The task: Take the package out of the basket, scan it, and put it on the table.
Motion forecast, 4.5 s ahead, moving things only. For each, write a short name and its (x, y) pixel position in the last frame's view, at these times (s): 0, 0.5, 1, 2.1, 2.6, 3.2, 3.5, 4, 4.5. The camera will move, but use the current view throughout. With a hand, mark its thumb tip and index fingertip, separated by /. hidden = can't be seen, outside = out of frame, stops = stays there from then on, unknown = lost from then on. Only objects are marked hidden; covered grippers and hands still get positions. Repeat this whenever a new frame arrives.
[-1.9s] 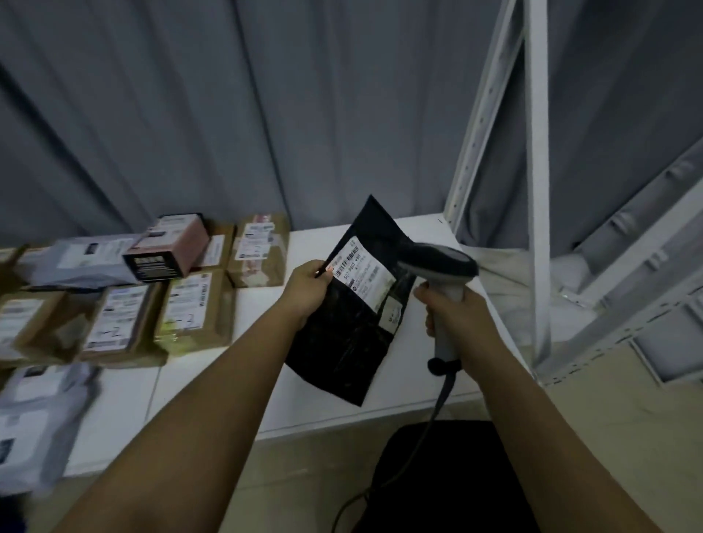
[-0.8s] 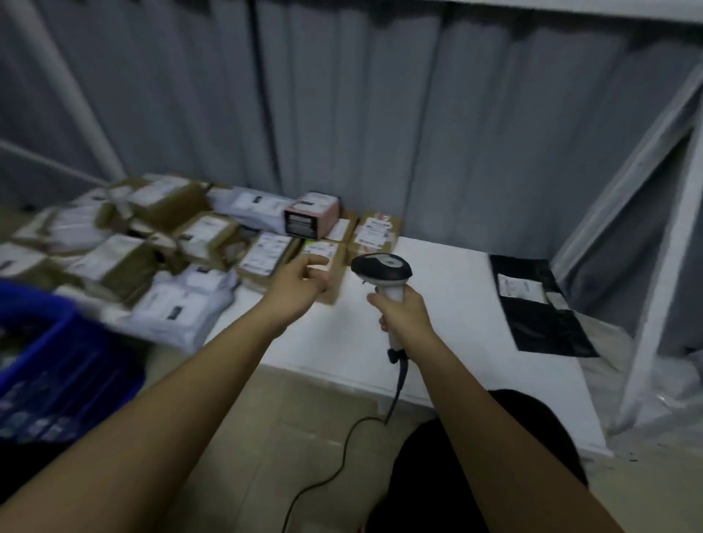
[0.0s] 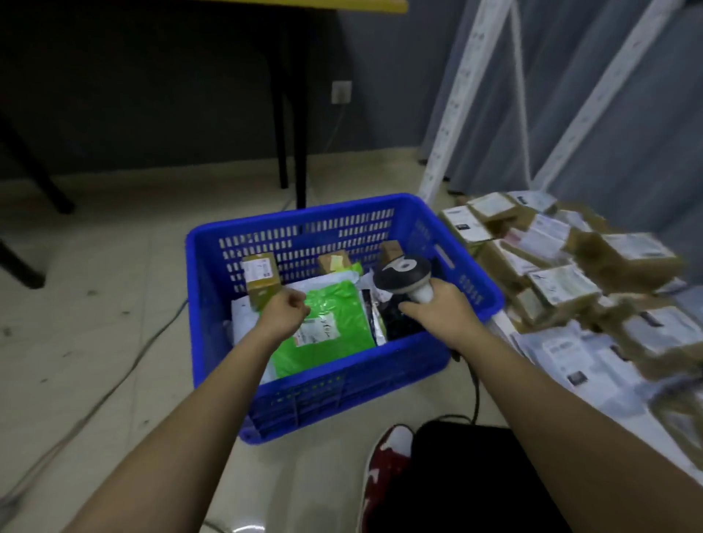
handheld barcode scanner: (408, 282) (361, 281) (409, 268) outside outside outside outside hidden hidden
green mailer bag: (324, 330) (325, 342) (321, 306) outside outside outside outside outside outside
left hand: (307, 306)/(304, 300) (299, 336)/(264, 316) (314, 289)/(298, 272) outside outside outside outside outside outside
right hand: (399, 303)/(406, 292) (353, 294)/(362, 299) (398, 287)/(406, 285) outside outside outside outside unknown

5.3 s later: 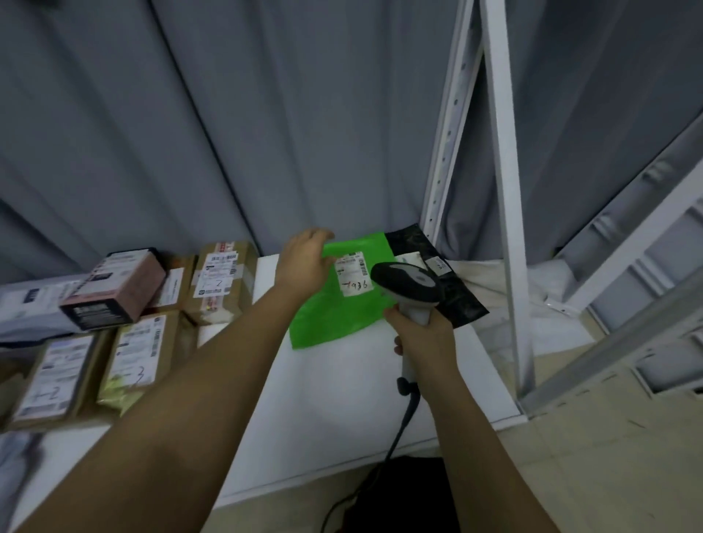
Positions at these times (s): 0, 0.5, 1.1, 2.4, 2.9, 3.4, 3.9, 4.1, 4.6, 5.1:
handheld barcode scanner: (410, 295) (208, 389) hidden outside outside hidden outside outside outside (221, 421)
green mailer bag: (343, 289) (355, 260) stops
small brown cardboard box: hidden hidden hidden hidden hidden hidden hidden outside outside (45, 459)
left hand: (331, 255)/(329, 233) (70, 445)/(69, 433) unknown
right hand: (387, 312)/(395, 315) (198, 423)/(214, 420) unknown

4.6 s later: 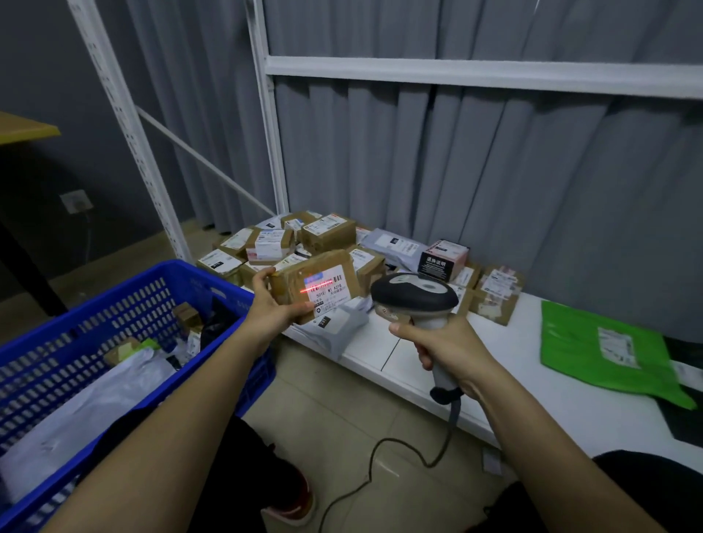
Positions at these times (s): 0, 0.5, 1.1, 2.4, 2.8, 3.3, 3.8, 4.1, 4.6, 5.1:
handheld barcode scanner: (418, 304) (583, 345) (586, 317) (380, 316) (194, 298) (144, 356) (144, 381) (152, 379) (177, 360) (203, 330)
small brown cardboard box: (319, 286) (445, 313) (507, 330) (482, 336) stops
large pale grey mailer with yellow-marked label: (33, 445) (33, 445) (33, 445) (33, 445) (33, 445) (33, 445) (56, 485) (62, 490) (71, 430) (70, 338)
grey mailer with red-marked label: (99, 412) (99, 412) (99, 412) (99, 412) (99, 412) (99, 412) (99, 412) (99, 412) (131, 412) (125, 386)
left hand: (313, 307)/(276, 267) (450, 319)/(411, 303) (518, 332)/(488, 335) (299, 306)/(296, 301) (90, 413)/(80, 406) (106, 438)/(110, 443) (79, 492)/(36, 505) (92, 503)/outside (57, 425)/(59, 428) (56, 307)/(56, 314)
right hand: (390, 326)/(407, 336) (551, 349)/(564, 360) (563, 322)/(574, 332) (371, 337)/(380, 338) (189, 322)/(196, 307) (137, 381)/(148, 375) (141, 403)/(151, 398) (148, 400)/(158, 395) (172, 383)/(181, 381) (190, 351)/(202, 361)

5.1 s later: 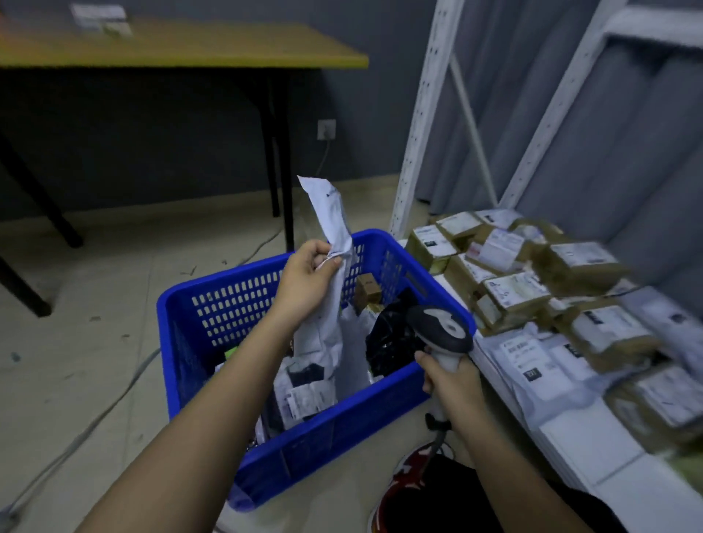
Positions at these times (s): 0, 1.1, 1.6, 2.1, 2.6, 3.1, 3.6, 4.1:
handheld barcode scanner: (442, 339) (410, 371) (386, 371) (424, 354) (444, 353) (452, 347) (655, 382) outside
large pale grey mailer with yellow-marked label: (326, 280) (337, 386) (341, 368) (371, 359) (380, 351) (387, 351) (543, 330) hidden
left hand: (339, 254)/(337, 261) (268, 341)/(262, 332) (303, 309)/(299, 297) (346, 279)/(343, 264) (357, 270)/(356, 258) (367, 270)/(366, 257) (528, 272)/(540, 249) outside
right hand: (419, 353)/(428, 372) (399, 401)/(411, 403) (394, 402)/(397, 372) (420, 389)/(423, 364) (439, 379)/(444, 360) (448, 375)/(453, 356) (617, 397)/(643, 409) outside

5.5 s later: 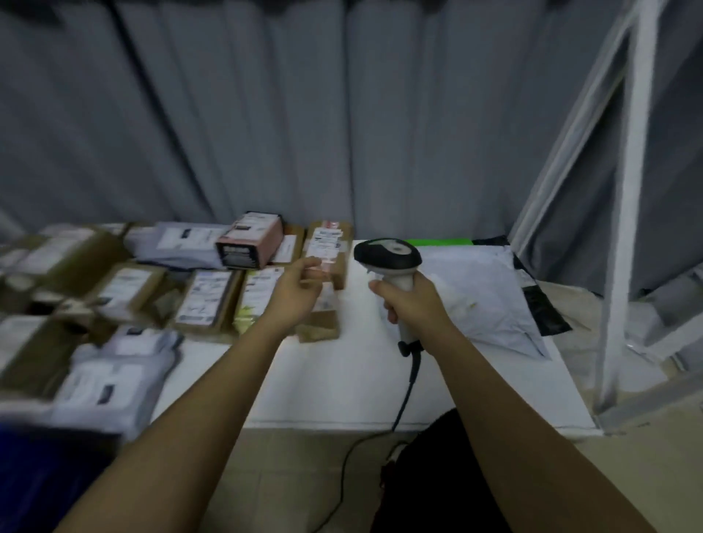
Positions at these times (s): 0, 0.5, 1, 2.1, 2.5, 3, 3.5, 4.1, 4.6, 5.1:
handheld barcode scanner: (390, 266) outside outside outside outside outside outside outside outside outside
left hand: (316, 275)/(321, 261) outside outside outside outside outside outside outside outside unknown
right hand: (373, 282)/(383, 282) outside outside outside outside outside outside outside outside outside

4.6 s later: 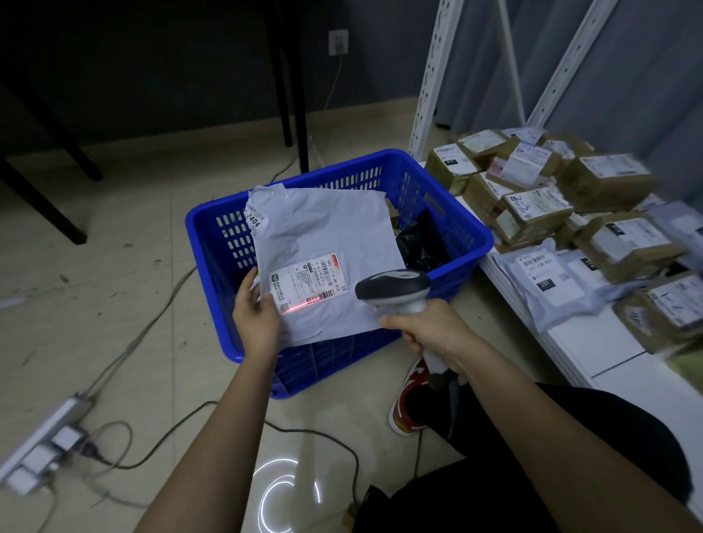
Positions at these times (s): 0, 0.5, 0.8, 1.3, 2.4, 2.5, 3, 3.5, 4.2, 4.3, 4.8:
handheld barcode scanner: (397, 295) (459, 264) (633, 240) outside outside outside outside (417, 228) (392, 271) (387, 267) (392, 257)
grey mailer with red-marked label: (324, 264) (357, 241) (486, 190) outside outside outside outside hidden hidden hidden hidden
left hand: (270, 290)/(256, 269) (293, 266)/(287, 238) (419, 205)/(428, 167) outside outside outside outside (305, 305)/(304, 296) (308, 307)/(306, 316) (308, 314)/(310, 318) (307, 316)/(291, 317)
right hand: (382, 321)/(398, 327) (442, 287)/(452, 293) (599, 256)/(610, 265) outside outside outside outside (413, 250)/(422, 241) (389, 293)/(400, 289) (385, 288)/(393, 284) (388, 275)/(397, 275)

